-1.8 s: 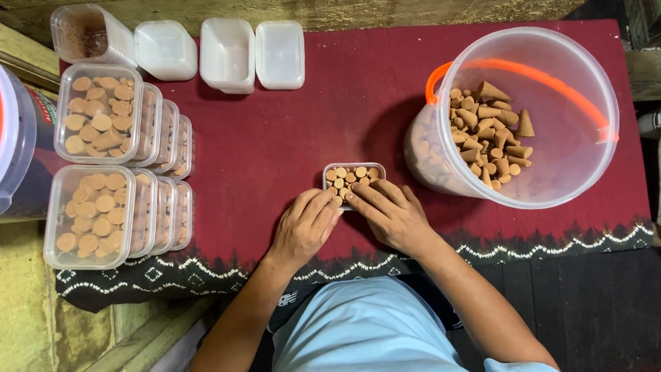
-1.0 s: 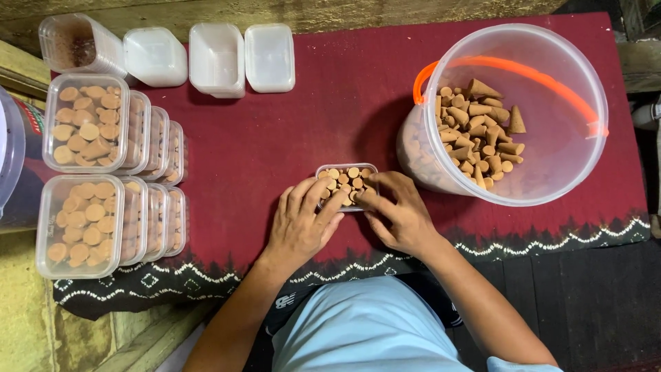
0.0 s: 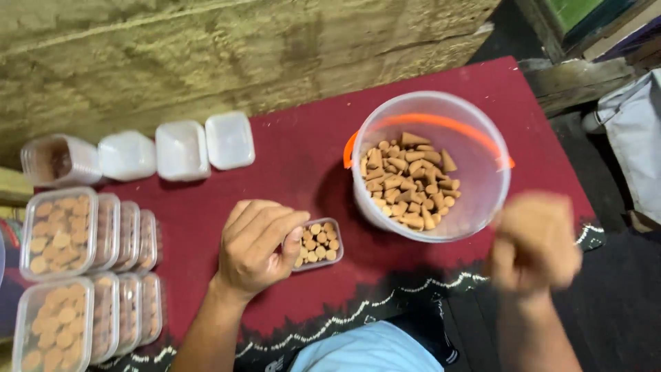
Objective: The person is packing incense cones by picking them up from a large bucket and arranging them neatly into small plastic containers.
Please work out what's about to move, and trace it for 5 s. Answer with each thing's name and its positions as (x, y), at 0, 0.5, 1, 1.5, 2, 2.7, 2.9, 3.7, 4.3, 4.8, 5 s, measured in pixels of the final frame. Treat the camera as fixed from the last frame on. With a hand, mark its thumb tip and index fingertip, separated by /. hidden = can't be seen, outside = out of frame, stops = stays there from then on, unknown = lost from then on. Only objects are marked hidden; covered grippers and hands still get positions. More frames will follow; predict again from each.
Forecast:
left hand: (296, 225)/(303, 220) (377, 169)/(394, 169) (385, 170)/(394, 159) (398, 138)/(420, 135) (378, 168)/(376, 160) (390, 150)/(387, 156) (385, 158)/(383, 156) (386, 165)/(390, 158) (374, 158)/(401, 150) (379, 167)/(374, 159) (390, 148)/(380, 146)
right hand: (508, 226)/(491, 226) (496, 138)/(460, 111) (496, 137)/(460, 117) (499, 139)/(460, 122) (498, 140)/(460, 124) (502, 144)/(465, 130) (501, 143)/(464, 133) (502, 147)/(468, 140) (500, 147)/(468, 143) stops

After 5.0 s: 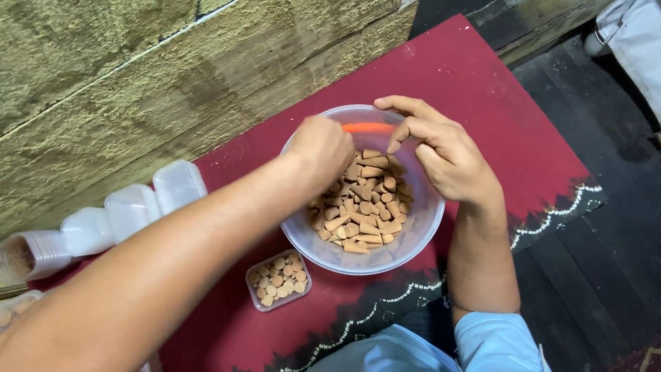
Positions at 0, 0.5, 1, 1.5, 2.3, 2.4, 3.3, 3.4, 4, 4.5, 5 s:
clear bucket with orange handle: (362, 189) (360, 188) (361, 189) (362, 188) (381, 171) stops
tan incense cone: hidden hidden hidden (327, 179) (248, 292) (251, 290) hidden hidden hidden hidden hidden
left hand: (330, 162)/(321, 161) (341, 194)/(342, 198) (339, 198)/(345, 192) (307, 177)/(328, 169) (250, 302)/(246, 285) (251, 296)/(248, 284) (280, 306)/(271, 288) (278, 305)/(270, 287) (278, 301)/(271, 288) stops
right hand: (426, 151)/(391, 156) (426, 150)/(391, 156) (425, 149)/(389, 155) (426, 146)/(392, 152) (303, 330)/(284, 308) (269, 305)/(256, 291) (267, 284)/(264, 280) (268, 284)/(265, 280) (272, 282)/(272, 282) (279, 279)/(280, 275) (273, 281)/(271, 280)

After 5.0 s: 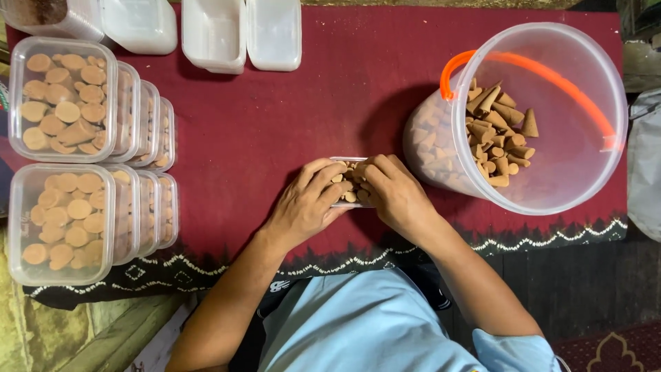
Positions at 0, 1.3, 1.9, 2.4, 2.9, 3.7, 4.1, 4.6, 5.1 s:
left hand: (351, 203)/(349, 186) (351, 199)/(362, 177) (350, 201)/(354, 180) (350, 200)/(348, 184) (350, 200)/(347, 186) (353, 201)/(348, 185) (355, 200)/(346, 185) (352, 200)/(346, 186) (347, 206)/(351, 180)
right hand: (359, 181)/(359, 178) (363, 178)/(364, 173) (359, 185)/(364, 169) (361, 182)/(358, 172) (359, 184)/(362, 186) (352, 179)/(363, 176) (357, 188)/(359, 181) (363, 184)/(361, 185) (379, 175)/(376, 157)

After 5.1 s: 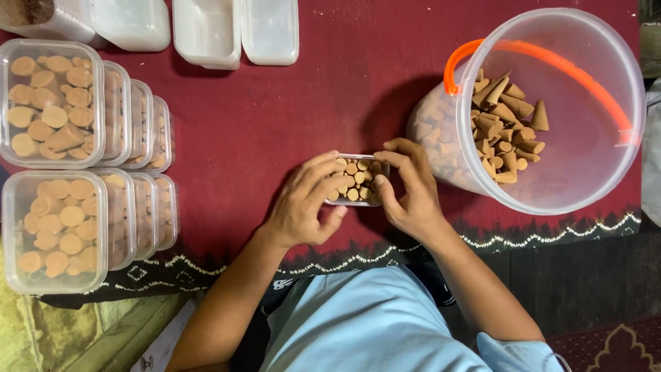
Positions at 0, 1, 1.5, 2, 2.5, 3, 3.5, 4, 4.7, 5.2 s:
clear bucket with orange handle: (535, 116) (535, 116) (535, 116) (528, 120) (525, 125) (524, 126) (537, 110) stops
tan incense cone: hidden hidden hidden hidden hidden hidden (335, 164) (353, 181) (370, 189) (353, 201)
left hand: (349, 205)/(352, 179) (339, 189)/(337, 146) (393, 146)/(366, 163) (501, 97)/(497, 105) (496, 101)/(492, 102) (549, 86)/(562, 87) (342, 174)/(336, 166) (362, 196)/(348, 172) (332, 204)/(344, 199) (330, 202)/(342, 192)
right hand: (382, 173)/(378, 154) (377, 193)/(386, 149) (650, 182)/(635, 169) (640, 102)/(622, 67) (633, 113)/(609, 73) (634, 117)/(610, 75) (658, 150)/(650, 107) (357, 193)/(355, 168) (367, 198)/(375, 189) (349, 208)/(355, 206)

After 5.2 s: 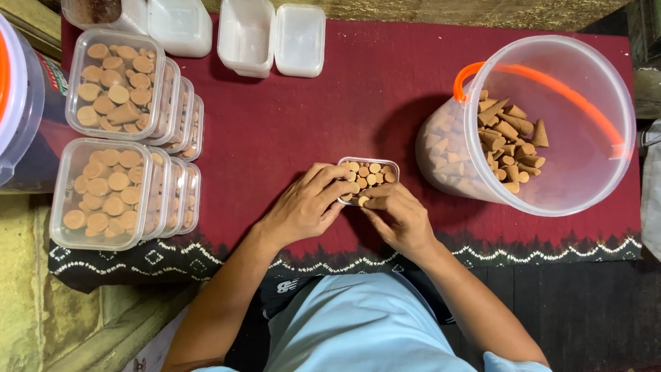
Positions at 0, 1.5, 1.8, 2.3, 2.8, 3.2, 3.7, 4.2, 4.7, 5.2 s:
small clear container of incense cones: (367, 183) (367, 183) (367, 183) (367, 183) (367, 183) (367, 183) (333, 156) (331, 154) (332, 154) (332, 160)
left hand: (342, 202)/(354, 192) (348, 200)/(354, 190) (351, 200)/(356, 191) (349, 201)/(358, 191) (351, 204)/(358, 196) (352, 215)/(356, 169) (315, 183)/(313, 142) (315, 182)/(309, 144) (316, 183)/(305, 131) (320, 189)/(309, 123)
right hand: (360, 207)/(365, 205) (369, 204)/(369, 174) (376, 198)/(377, 182) (386, 199)/(394, 183) (389, 200)/(384, 194) (383, 202)/(376, 186) (345, 179)/(343, 145) (344, 175)/(336, 146) (346, 176)/(341, 146) (340, 183)/(340, 141)

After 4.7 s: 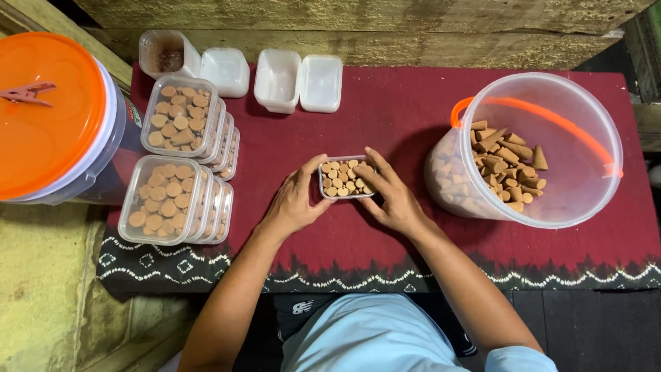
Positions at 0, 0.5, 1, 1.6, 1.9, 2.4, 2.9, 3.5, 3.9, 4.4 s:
clear rectangular plastic lid: (321, 83) (321, 83) (321, 83) (321, 83) (321, 83) (324, 80) (348, 136) (354, 161) (357, 170) (355, 169)
left hand: (332, 202)/(324, 155) (337, 207)/(328, 148) (334, 202)/(346, 173) (310, 156)/(318, 138) (293, 122)/(303, 120) (308, 128)/(308, 143) (333, 142)/(338, 137) (342, 148)/(342, 133) (353, 153)/(360, 142) (330, 154)/(334, 142)
right hand: (360, 195)/(355, 167) (354, 201)/(354, 163) (357, 194)/(346, 176) (364, 162)/(353, 144) (334, 111)/(331, 105) (338, 94)/(344, 89) (384, 150)/(379, 138) (377, 150)/(367, 142) (370, 158)/(395, 117) (380, 147)/(381, 140)

